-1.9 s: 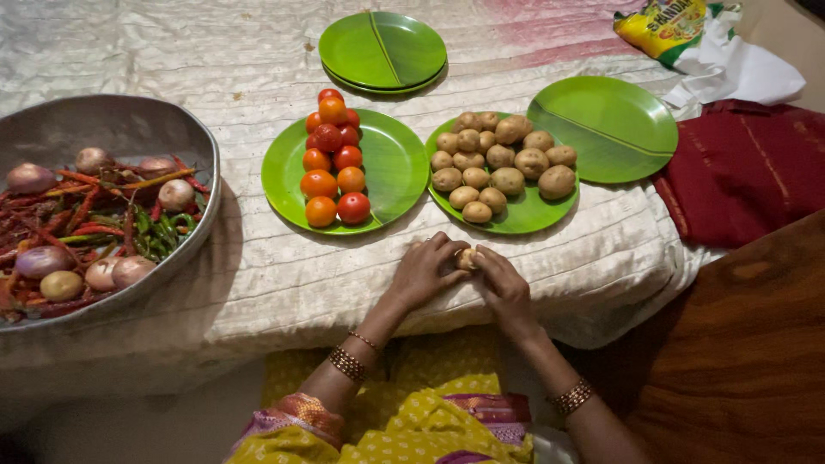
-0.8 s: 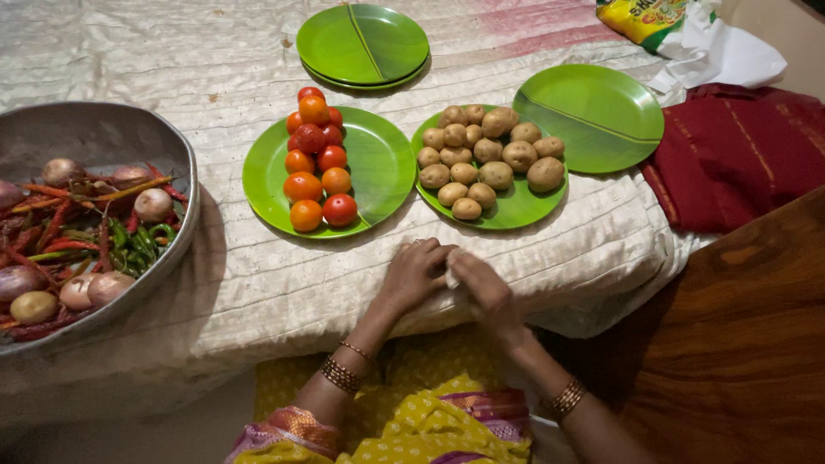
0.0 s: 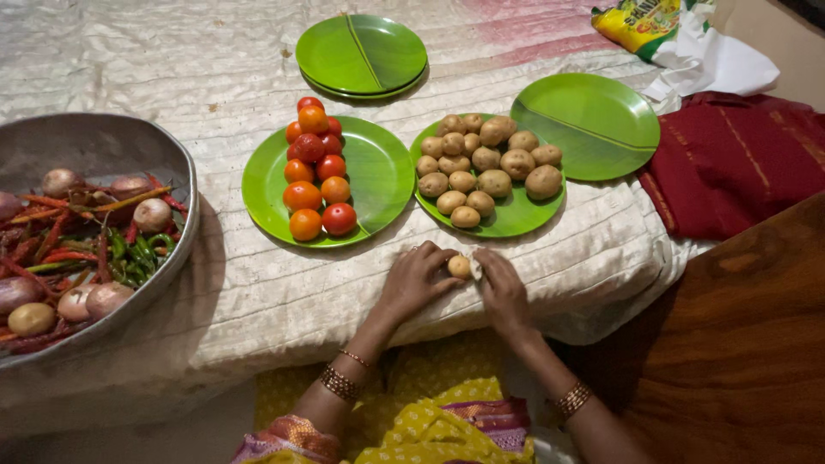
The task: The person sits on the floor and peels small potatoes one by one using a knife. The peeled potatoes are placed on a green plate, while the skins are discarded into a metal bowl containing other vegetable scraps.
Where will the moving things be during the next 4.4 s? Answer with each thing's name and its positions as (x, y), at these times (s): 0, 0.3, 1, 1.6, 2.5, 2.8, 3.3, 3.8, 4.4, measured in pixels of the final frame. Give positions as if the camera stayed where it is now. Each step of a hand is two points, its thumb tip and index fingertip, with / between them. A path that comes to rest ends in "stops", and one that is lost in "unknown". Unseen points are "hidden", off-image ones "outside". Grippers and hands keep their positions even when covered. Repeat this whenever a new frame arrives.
small pale potato: (459, 267) (459, 267) (460, 267) (459, 271) (460, 277) (462, 276) (469, 281) (452, 272) (454, 271)
small white wiping cloth: (476, 267) (444, 287) (478, 273) (477, 270) (462, 269) (460, 269) (457, 268) (453, 267) (483, 263)
right hand: (479, 272)/(476, 250) (460, 290)/(444, 269) (480, 273)/(474, 253) (485, 274)/(475, 250) (484, 284)/(469, 261) (476, 279)/(468, 258) (484, 283)/(472, 257) (465, 280)/(459, 262) (489, 266)/(482, 238)

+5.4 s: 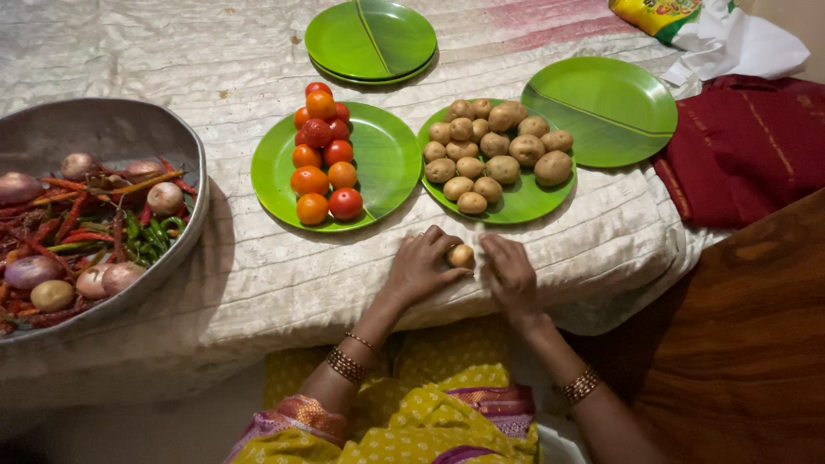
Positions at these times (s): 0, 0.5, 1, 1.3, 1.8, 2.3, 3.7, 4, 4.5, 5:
small white wiping cloth: (480, 251) (478, 260) (459, 264) (474, 249) (462, 267) (479, 265) (476, 257) (465, 257) (479, 257) (472, 254)
left hand: (468, 275)/(456, 244) (464, 271)/(462, 238) (462, 274)/(458, 243) (463, 270)/(461, 233) (460, 274)/(463, 230) (468, 273)/(453, 247) (461, 273)/(461, 242) stops
right hand: (486, 260)/(482, 235) (479, 261)/(473, 240) (465, 274)/(456, 245) (476, 260)/(473, 240) (467, 276)/(460, 245) (480, 263)/(475, 240) (480, 265)/(476, 239) (467, 270)/(466, 241) (482, 264)/(479, 239) (466, 266)/(472, 240)

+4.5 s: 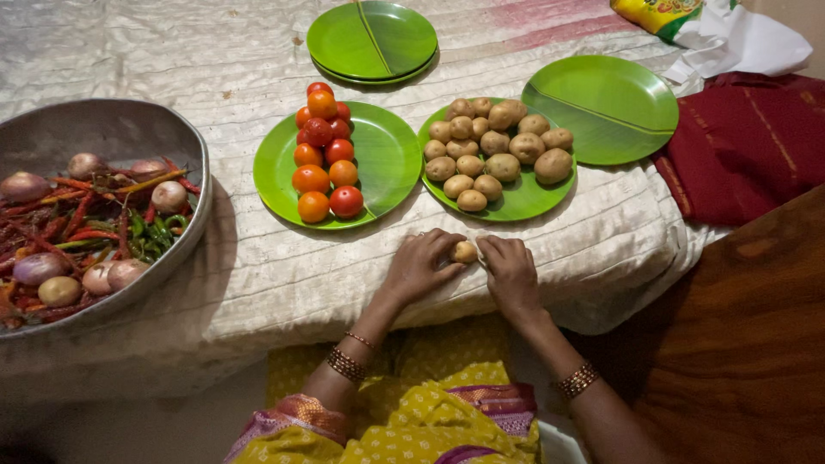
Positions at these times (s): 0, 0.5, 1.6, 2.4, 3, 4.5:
small white wiping cloth: (480, 253) (472, 249) (479, 247) (475, 244) (442, 257) (473, 245)
right hand: (482, 259)/(479, 234) (466, 262)/(472, 236) (481, 256)/(477, 236) (483, 253)/(475, 233) (453, 269)/(448, 247) (480, 252)/(472, 231)

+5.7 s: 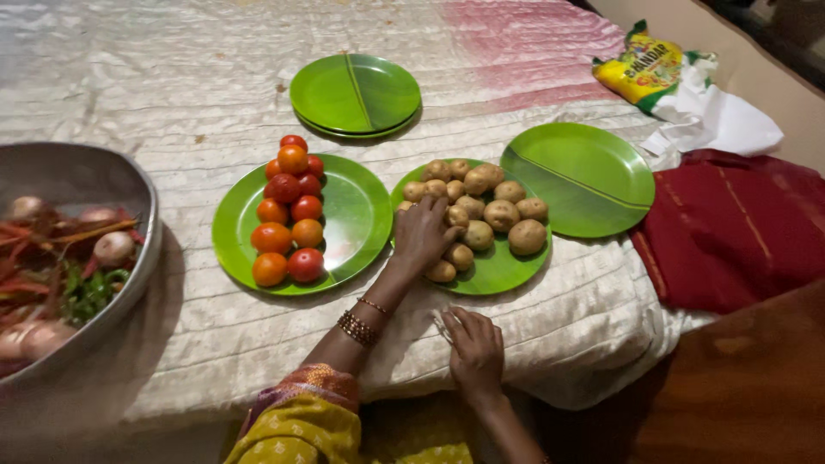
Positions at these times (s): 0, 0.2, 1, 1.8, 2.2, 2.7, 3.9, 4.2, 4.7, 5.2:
small pale potato: hidden hidden hidden hidden (81, 210) (136, 163) (453, 307) (451, 302) (455, 306) (454, 315)
small white wiping cloth: (443, 327) (447, 324) (455, 322) (464, 333) (462, 332) (452, 337) (468, 310) (434, 317) (462, 303) (467, 309)
left hand: (460, 231)/(447, 201) (433, 231)/(420, 200) (58, 256)/(11, 244) (64, 202)/(52, 198) (94, 212)/(56, 197) (142, 194)/(112, 164) (453, 330)/(453, 294) (448, 330)/(451, 288) (452, 328)/(452, 292) (459, 338)/(454, 297)
right hand: (458, 338)/(446, 312) (461, 340)/(449, 311) (468, 332)/(455, 306) (476, 333)/(459, 310) (465, 336)/(451, 314) (464, 345)/(454, 322) (476, 317)/(467, 294) (464, 337)/(446, 307) (475, 318)/(463, 291) (476, 318)/(469, 292)

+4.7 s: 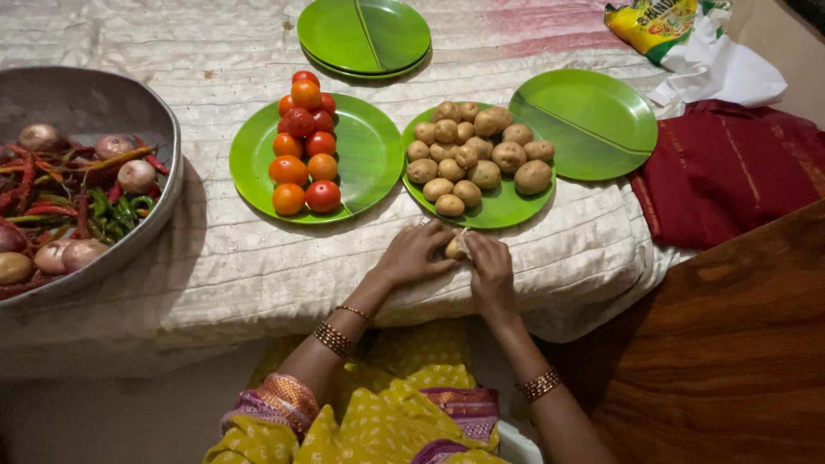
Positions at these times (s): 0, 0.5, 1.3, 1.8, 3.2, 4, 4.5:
small white wiping cloth: (464, 242) (469, 249) (456, 244) (455, 240) (459, 240) (456, 238) (433, 258)
right hand: (475, 257)/(466, 230) (477, 257)/(471, 232) (472, 262)/(458, 236) (457, 256)/(451, 232) (468, 253)/(458, 227) (470, 254)/(456, 228) (436, 266)/(432, 247)

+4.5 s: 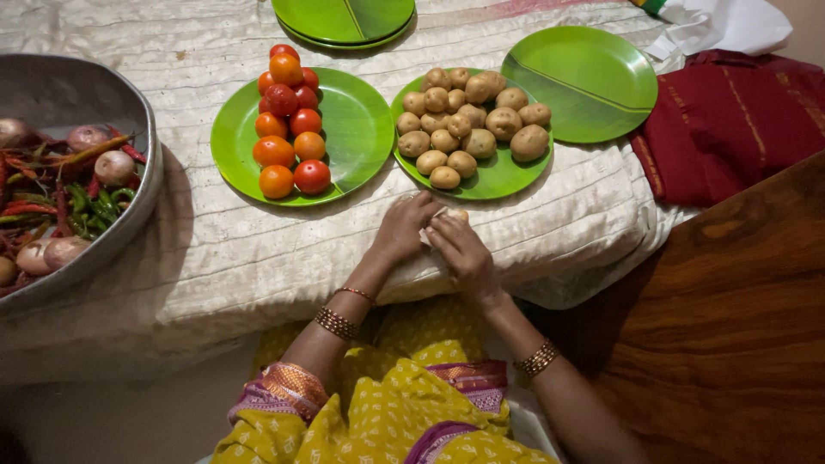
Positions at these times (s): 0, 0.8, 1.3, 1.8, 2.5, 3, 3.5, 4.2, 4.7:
small white wiping cloth: (429, 232) (446, 207) (464, 214) (448, 211) (444, 213) (466, 229) (448, 218) (452, 218) (465, 226)
left hand: (440, 231)/(445, 208) (443, 241)/(445, 211) (451, 236)/(453, 206) (438, 233)/(444, 208) (436, 233)/(441, 206) (452, 235)/(448, 210) (448, 231)/(436, 213) (449, 235)/(442, 215) (452, 244)/(448, 218)
right hand: (433, 241)/(428, 221) (439, 240)/(432, 216) (476, 224)/(467, 200) (438, 241)/(428, 221) (440, 243)/(428, 222) (481, 223)/(472, 204) (452, 240)/(441, 206) (458, 241)/(448, 216) (477, 242)/(466, 210)

